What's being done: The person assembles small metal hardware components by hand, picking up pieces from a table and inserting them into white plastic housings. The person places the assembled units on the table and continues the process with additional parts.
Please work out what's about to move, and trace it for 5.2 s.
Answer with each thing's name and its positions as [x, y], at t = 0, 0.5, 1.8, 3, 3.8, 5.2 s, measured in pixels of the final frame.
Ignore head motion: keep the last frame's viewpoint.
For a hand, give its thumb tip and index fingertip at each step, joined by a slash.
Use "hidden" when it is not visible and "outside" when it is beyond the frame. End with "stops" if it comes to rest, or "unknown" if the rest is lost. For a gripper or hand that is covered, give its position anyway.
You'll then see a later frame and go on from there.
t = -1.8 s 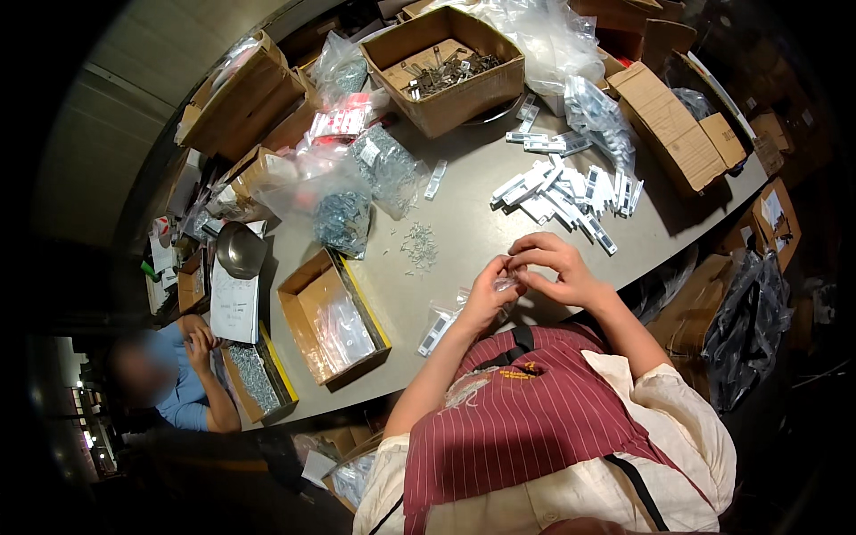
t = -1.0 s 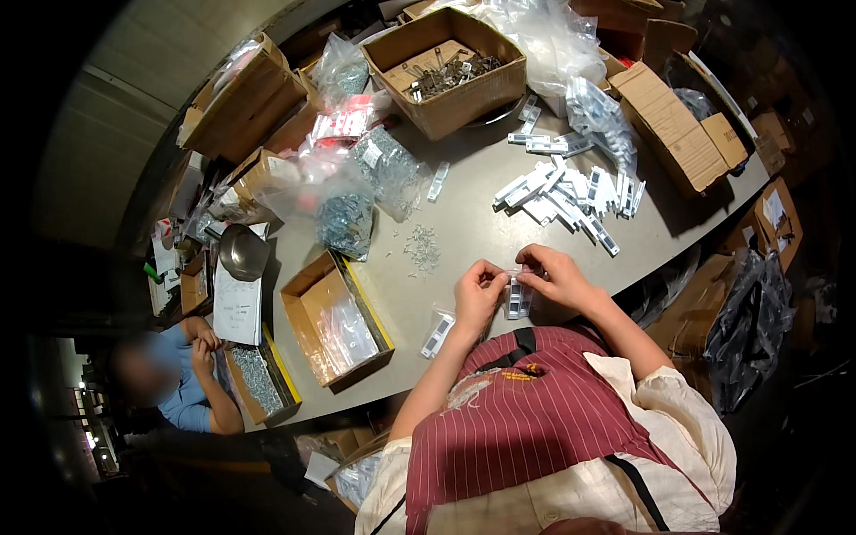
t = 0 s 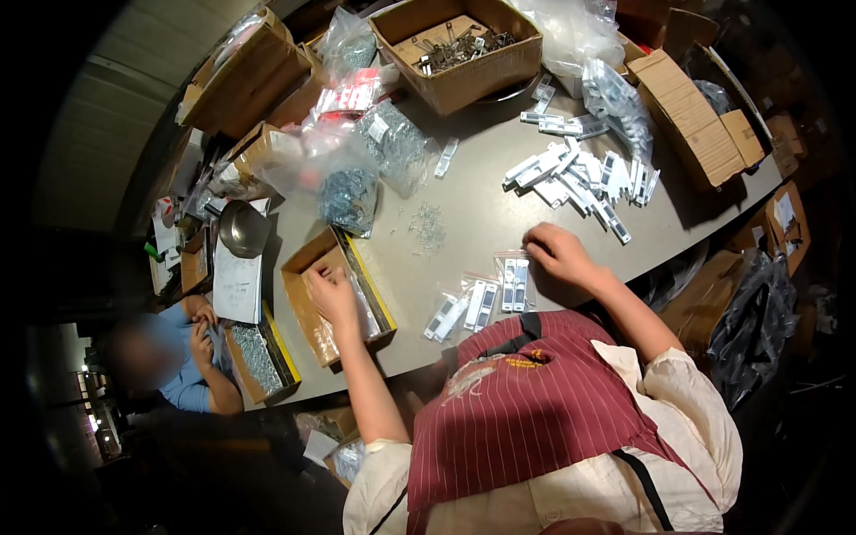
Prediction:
small clear zip bag: hidden [335, 288] [494, 282] [453, 286] [467, 275] [486, 268]
pinch of small screws: hidden hidden hidden [442, 208] [490, 209] [510, 224]
left hand: [340, 267]/[329, 270] [334, 272]/[331, 270] [486, 273]/[483, 275] [465, 287]/[449, 276] [480, 275]/[468, 266] [496, 266]/[480, 253]
right hand: [529, 248]/[528, 242] [503, 238]/[496, 220] [508, 279]/[497, 257] [453, 238]/[442, 207] [498, 182]/[482, 198] [515, 211]/[503, 216]

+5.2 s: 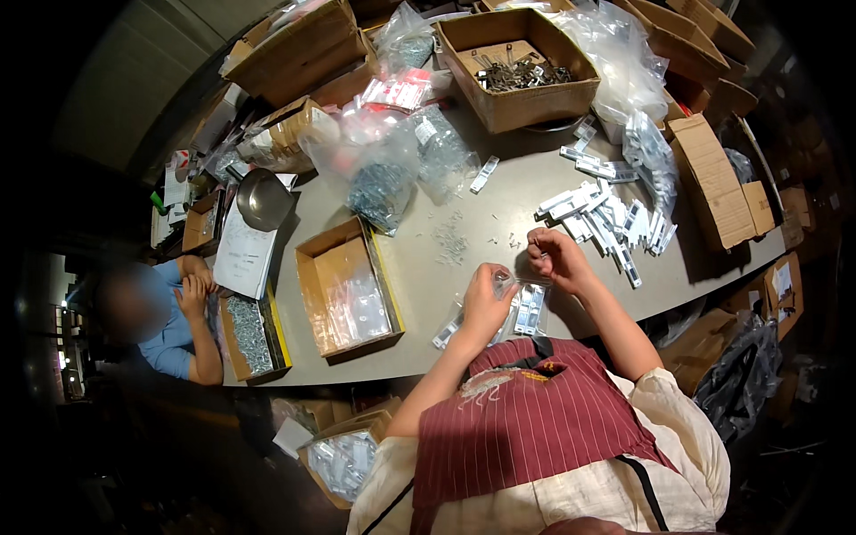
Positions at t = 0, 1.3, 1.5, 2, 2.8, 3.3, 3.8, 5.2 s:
small clear zip bag: [504, 288] [543, 282] [547, 286] [548, 292] [559, 294] [559, 298] [564, 305] [571, 289]
white plastic latch housing: hidden hidden hidden [600, 258] [581, 283] [582, 293] [609, 264] [566, 289]
white plastic latch housing: hidden hidden hidden [614, 270] [586, 320] [595, 299] [622, 271] [578, 293]
left hand: [514, 288]/[501, 272] [555, 288]/[551, 274] [561, 293]/[558, 279] [563, 278]/[564, 272] [573, 286]/[579, 284] [579, 302]/[580, 294] [575, 314]/[578, 307] [556, 269]/[557, 265]
right hand: [542, 238]/[530, 242] [611, 265]/[624, 256] [606, 259]/[616, 256] [622, 276]/[613, 263] [596, 294]/[587, 294] [594, 288]/[589, 282] [624, 259]/[622, 249] [586, 279]/[586, 273]

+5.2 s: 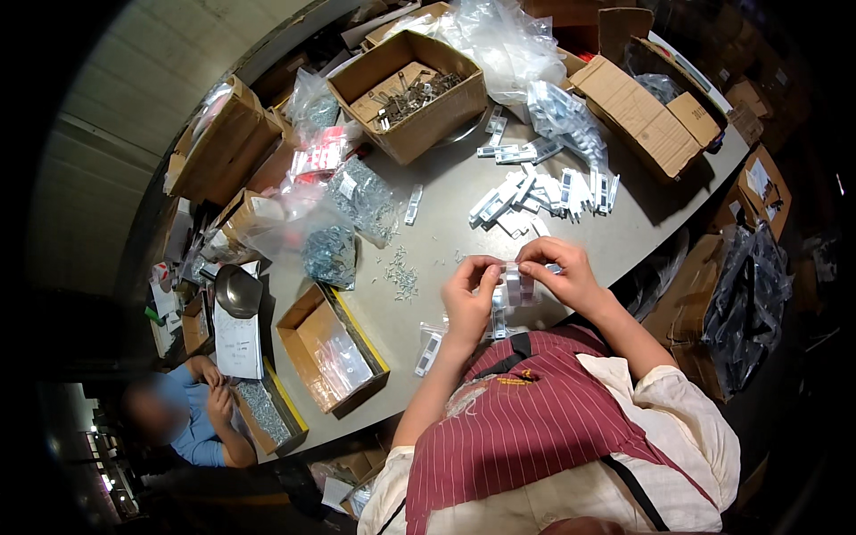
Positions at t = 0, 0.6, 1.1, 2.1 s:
small clear zip bag: [518, 284] [501, 293] [514, 309] [548, 297]
clear zip bag of white latches: [454, 330] [454, 330] [454, 330] [491, 322]
clear zip bag of white latches: [429, 352] [429, 352] [438, 352] [455, 351]
left hand: [496, 270]/[497, 266] [485, 283]/[481, 283] [449, 302]/[439, 294] [472, 362]/[445, 362]
right hand: [526, 269]/[526, 263] [517, 289]/[516, 284] [514, 290]/[508, 291] [505, 279]/[513, 293]

